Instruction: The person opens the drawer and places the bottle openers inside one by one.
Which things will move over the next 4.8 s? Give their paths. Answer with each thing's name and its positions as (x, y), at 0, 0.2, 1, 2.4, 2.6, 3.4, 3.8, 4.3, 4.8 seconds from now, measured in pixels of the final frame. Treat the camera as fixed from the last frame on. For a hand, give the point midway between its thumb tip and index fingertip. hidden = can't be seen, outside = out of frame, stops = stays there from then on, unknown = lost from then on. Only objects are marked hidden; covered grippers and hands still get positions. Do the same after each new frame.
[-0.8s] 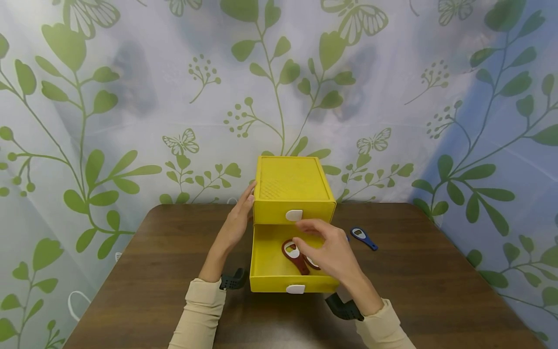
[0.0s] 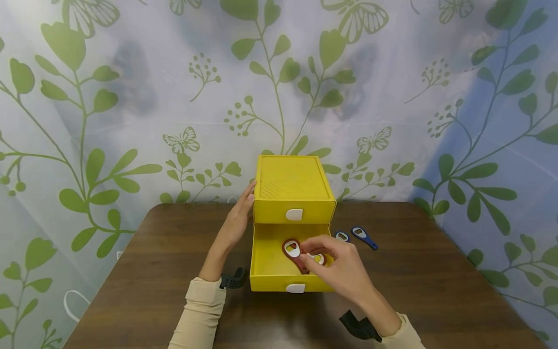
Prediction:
red bottle opener: (296, 255) (296, 255) (296, 255) (296, 251) (296, 248) (294, 232) hidden hidden hidden
yellow middle drawer with white handle: (295, 274) (295, 274) (295, 274) (294, 270) (295, 267) (293, 248) (292, 241) (292, 235) (291, 231)
right hand: (305, 256) (304, 262) (306, 288) (303, 283) (304, 278) (302, 255) (300, 245) (299, 237) (298, 233)

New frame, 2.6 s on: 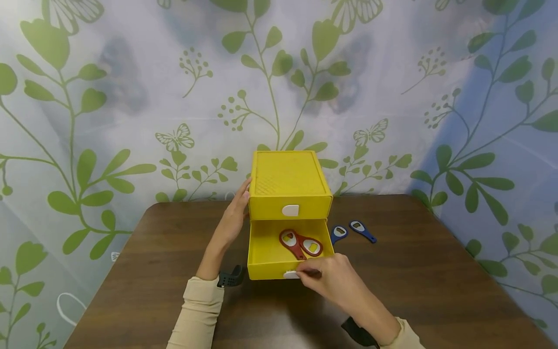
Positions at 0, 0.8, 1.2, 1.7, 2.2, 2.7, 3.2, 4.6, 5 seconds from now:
red bottle opener: (293, 244) (290, 229) hidden hidden hidden hidden hidden hidden hidden
yellow middle drawer with white handle: (292, 264) (290, 244) (289, 237) (289, 231) (288, 227) stops
right hand: (301, 274) (299, 251) (297, 241) (295, 234) (295, 229) (295, 226) (295, 226) (293, 249) (294, 255)

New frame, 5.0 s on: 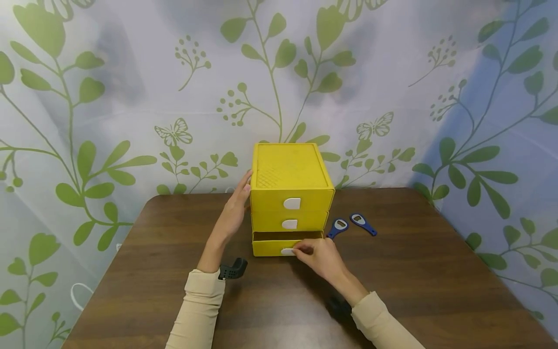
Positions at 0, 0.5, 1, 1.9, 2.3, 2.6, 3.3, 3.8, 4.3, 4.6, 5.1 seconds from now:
yellow bottom drawer with white handle: (288, 246) (288, 253) (289, 259) (291, 269) stops
right hand: (297, 252) (298, 263) (299, 273) (301, 289) (304, 294) (302, 294) (310, 273) (330, 244) (351, 227) (360, 222) (371, 219)

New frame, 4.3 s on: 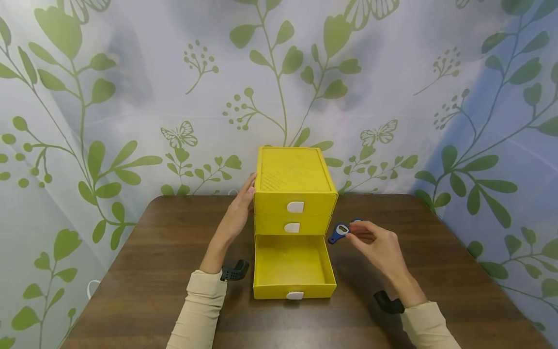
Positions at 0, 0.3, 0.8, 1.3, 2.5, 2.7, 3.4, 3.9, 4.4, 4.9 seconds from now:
blue bottle opener: (358, 222) (358, 222) (358, 222) (358, 222) (366, 228) (367, 229) (366, 231) (367, 227) (367, 217) (366, 208)
right hand: (354, 232) (363, 227) (373, 225) (379, 228) (380, 236) (380, 236) (380, 237) (382, 233) (382, 224) (381, 216)

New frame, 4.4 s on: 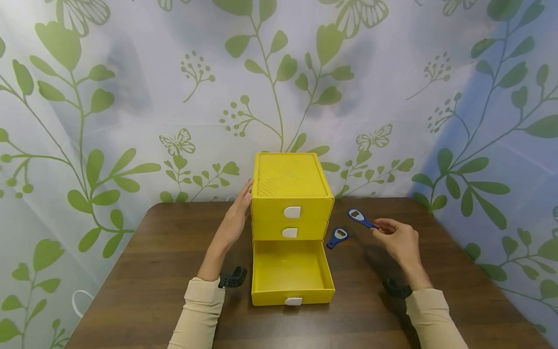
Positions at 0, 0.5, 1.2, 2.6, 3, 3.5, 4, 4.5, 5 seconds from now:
blue bottle opener: (361, 219) (358, 210) (359, 200) (311, 230) (300, 241) (294, 251) (294, 253) (295, 263) (295, 268)
right hand: (379, 227) (377, 219) (380, 210) (332, 238) (320, 247) (313, 255) (312, 257) (313, 256) (321, 250)

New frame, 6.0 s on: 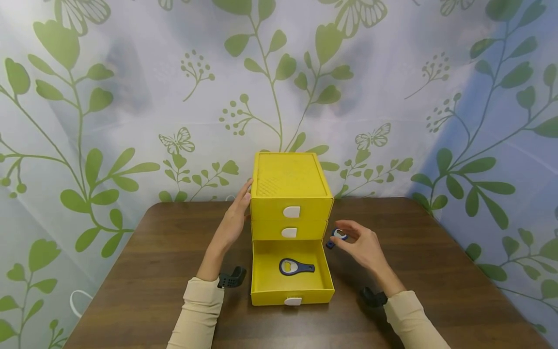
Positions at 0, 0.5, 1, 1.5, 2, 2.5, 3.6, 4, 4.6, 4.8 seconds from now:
blue bottle opener: (337, 237) (337, 237) (337, 237) (338, 236) (337, 236) (338, 237) (340, 227) (342, 220) (346, 210) (345, 210)
right hand: (338, 232) (342, 233) (344, 233) (342, 235) (341, 235) (341, 237) (343, 227) (345, 221) (349, 212) (349, 212)

